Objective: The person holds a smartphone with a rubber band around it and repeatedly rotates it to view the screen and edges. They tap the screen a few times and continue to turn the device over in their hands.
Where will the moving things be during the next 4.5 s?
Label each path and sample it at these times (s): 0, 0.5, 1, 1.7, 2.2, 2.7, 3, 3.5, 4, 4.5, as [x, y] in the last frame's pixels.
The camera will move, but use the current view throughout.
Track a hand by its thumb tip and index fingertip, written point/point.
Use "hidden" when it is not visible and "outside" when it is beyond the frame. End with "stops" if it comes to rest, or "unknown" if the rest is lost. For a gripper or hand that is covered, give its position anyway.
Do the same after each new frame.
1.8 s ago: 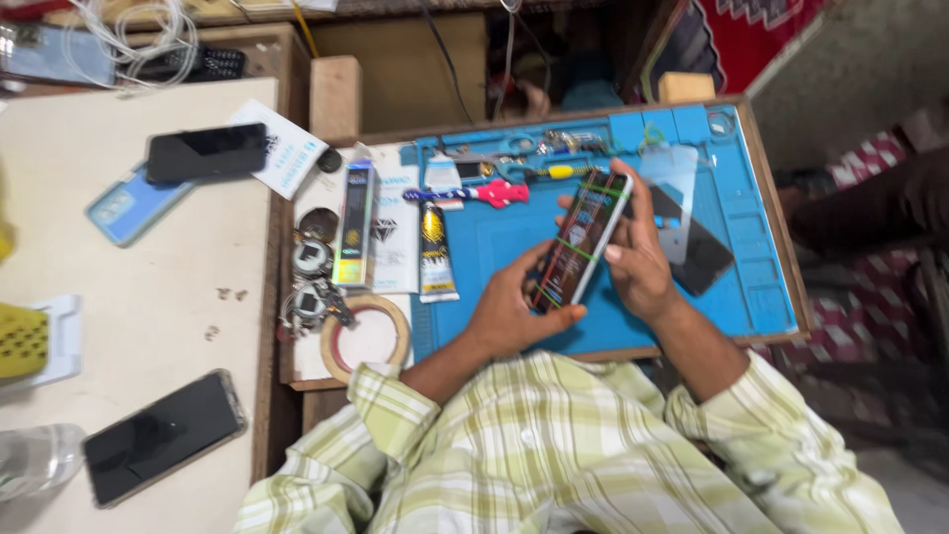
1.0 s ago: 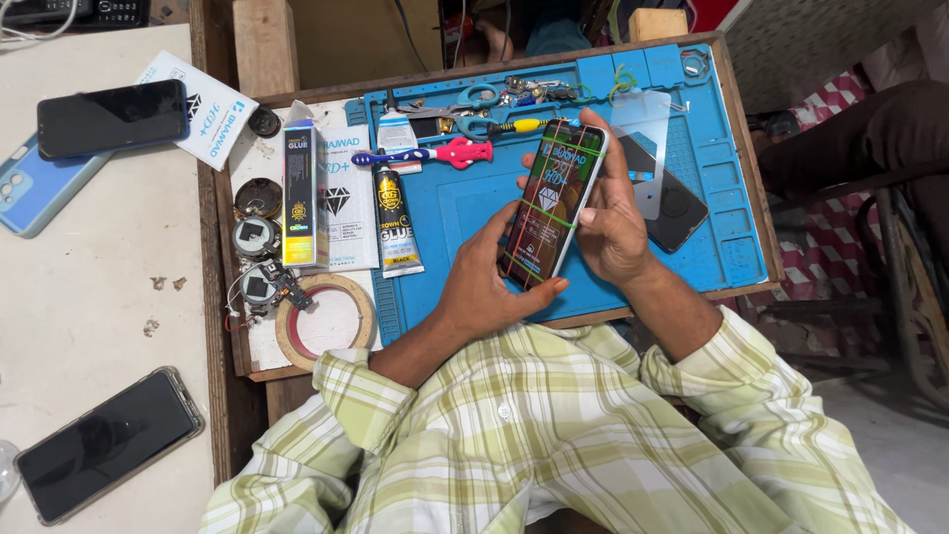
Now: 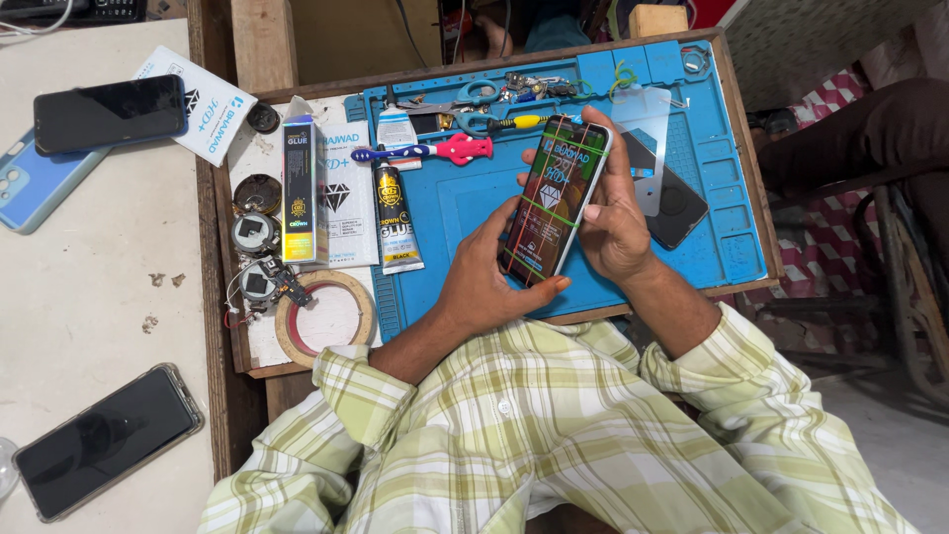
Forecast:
right hand: [587, 216]/[588, 108] [589, 213]/[584, 105] [586, 216]/[585, 105] [587, 204]/[583, 107] [586, 206]/[582, 104] [583, 188]/[581, 104] [577, 187]/[582, 104] [577, 212]/[580, 107] [576, 214]/[580, 105] [585, 215]/[582, 106]

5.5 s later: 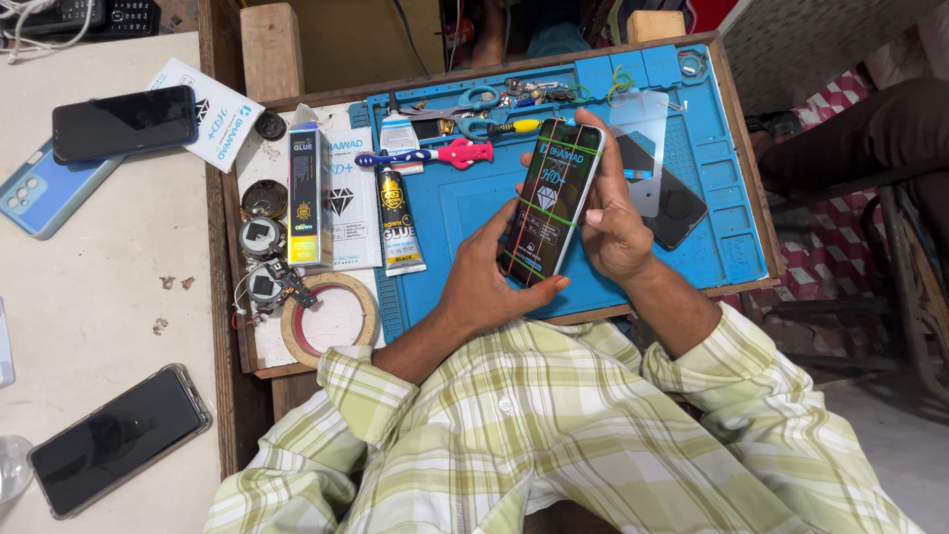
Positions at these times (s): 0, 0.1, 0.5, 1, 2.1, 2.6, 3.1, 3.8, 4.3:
smartphone wrapped in rubber bands: [550, 205] [550, 204] [553, 200] [538, 180] [557, 185] [566, 181] [568, 178] [564, 182] [560, 183]
left hand: [565, 285]/[523, 193] [565, 286]/[523, 192] [565, 294]/[512, 175] [547, 268]/[487, 167] [558, 278]/[512, 169] [554, 261]/[524, 170] [546, 248]/[526, 169] [534, 241]/[521, 174] [529, 246]/[518, 173]
right hand: [591, 218]/[582, 108] [591, 218]/[579, 108] [605, 184]/[572, 114] [535, 233]/[560, 132] [558, 197]/[556, 135] [571, 186]/[556, 135] [573, 188]/[586, 107] [568, 181]/[585, 105] [566, 178]/[582, 114]

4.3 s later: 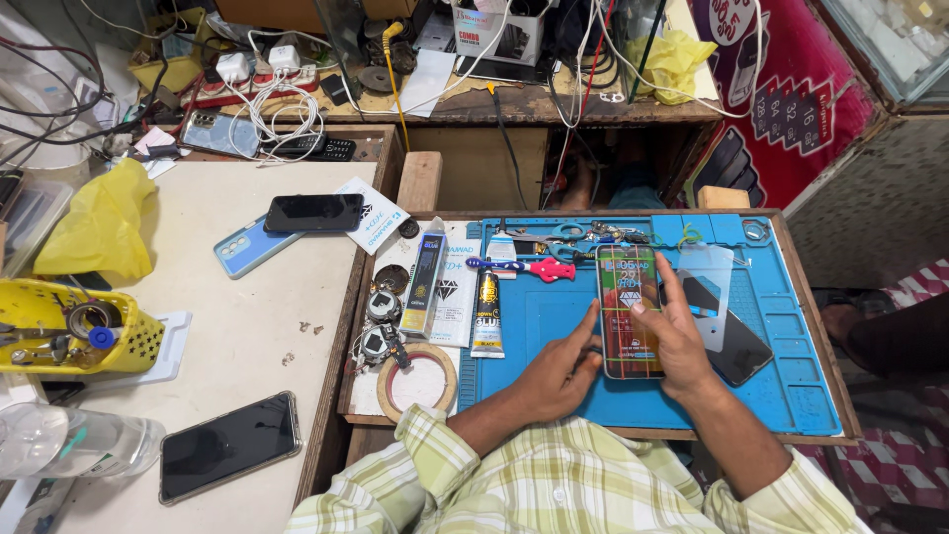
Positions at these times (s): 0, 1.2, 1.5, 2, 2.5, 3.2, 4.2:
left hand: [595, 363]/[592, 296] [614, 381]/[605, 305] [613, 378]/[607, 306] [622, 380]/[607, 305] [621, 377]/[608, 304] [624, 381]/[600, 293] [613, 361]/[601, 295]
right hand: [636, 308]/[655, 258] [656, 294]/[641, 260] stops

